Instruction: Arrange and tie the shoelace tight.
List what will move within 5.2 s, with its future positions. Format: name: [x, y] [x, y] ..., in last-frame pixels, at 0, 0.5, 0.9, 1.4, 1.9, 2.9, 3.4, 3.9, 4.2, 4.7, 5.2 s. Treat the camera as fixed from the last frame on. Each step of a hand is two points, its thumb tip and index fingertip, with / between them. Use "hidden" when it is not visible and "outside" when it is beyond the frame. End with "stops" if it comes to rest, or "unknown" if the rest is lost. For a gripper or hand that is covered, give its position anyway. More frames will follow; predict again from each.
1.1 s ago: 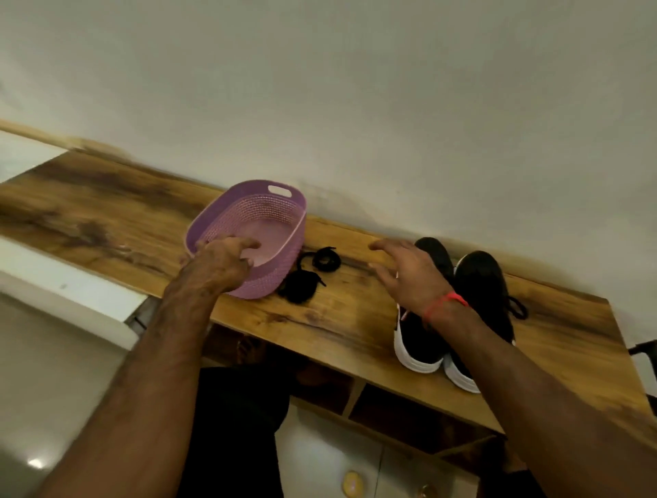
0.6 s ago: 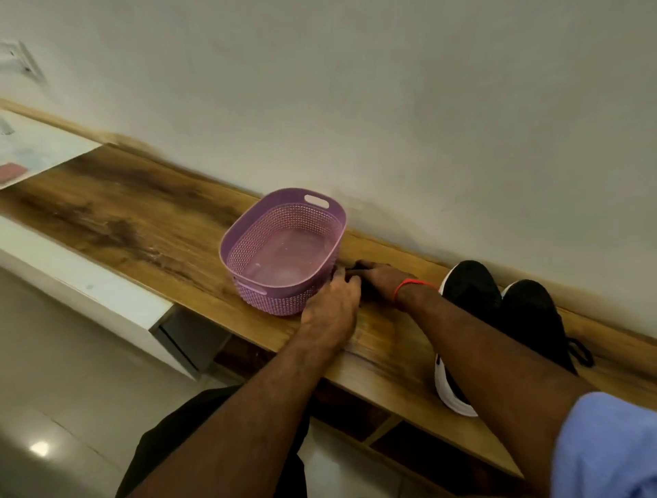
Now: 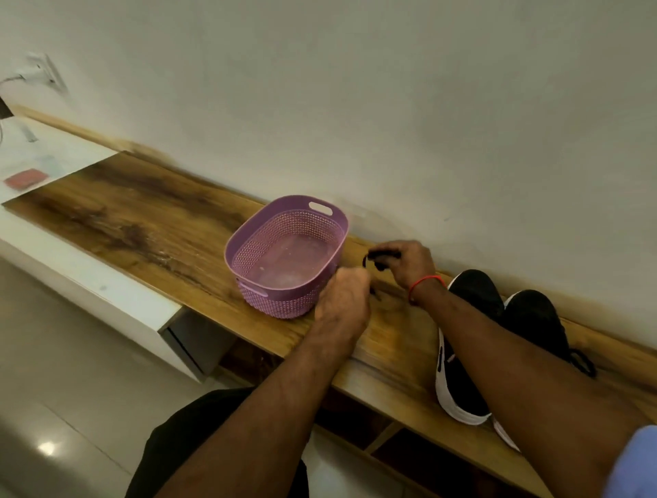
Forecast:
coiled black shoelace: [381, 258] [312, 233] [311, 266] stops
small yellow round tin: outside outside outside outside outside outside hidden hidden hidden [359, 318] [278, 237]
clear orange round container: outside outside outside outside outside outside outside outside outside [405, 400] [327, 232]
left hand: [359, 291]/[369, 285] [290, 259]/[292, 233] [291, 265]/[306, 243] [414, 339]/[397, 290] [439, 435]/[419, 426] outside unknown
right hand: [382, 262]/[372, 252] [318, 232]/[306, 223] [322, 221]/[315, 218] [435, 311]/[419, 277] [463, 468]/[448, 472] outside unknown

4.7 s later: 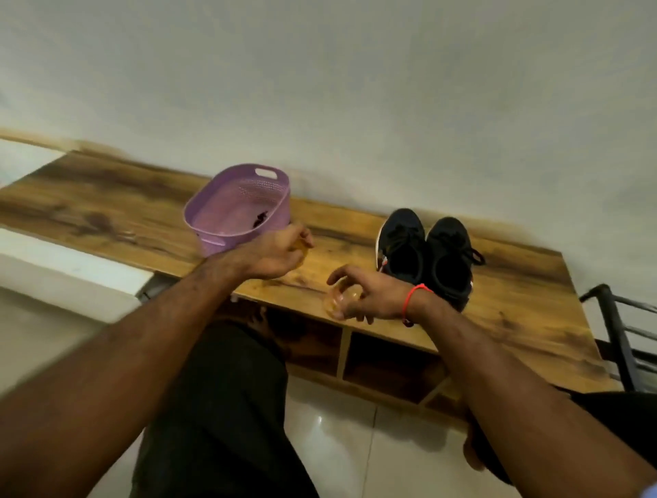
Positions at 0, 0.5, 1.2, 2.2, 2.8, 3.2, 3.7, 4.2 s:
small yellow round tin: [300, 246] [228, 197] hidden [291, 231] stops
clear orange round container: [343, 302] [268, 185] hidden [294, 210] stops
purple plastic basket: [238, 209] [238, 209] [242, 218] [297, 223] [306, 204] stops
left hand: [300, 250]/[314, 246] [233, 206]/[222, 173] [236, 233]/[233, 216] [284, 229]/[247, 207] [326, 235]/[282, 204] [400, 273]/[394, 240] [419, 285]/[400, 245] [418, 284]/[399, 245]
right hand: [338, 315]/[328, 285] [264, 198]/[258, 167] [243, 210]/[237, 189] [346, 240]/[342, 197] [413, 276]/[454, 224] [433, 296]/[469, 233] [449, 300]/[474, 235] [446, 294]/[473, 233]

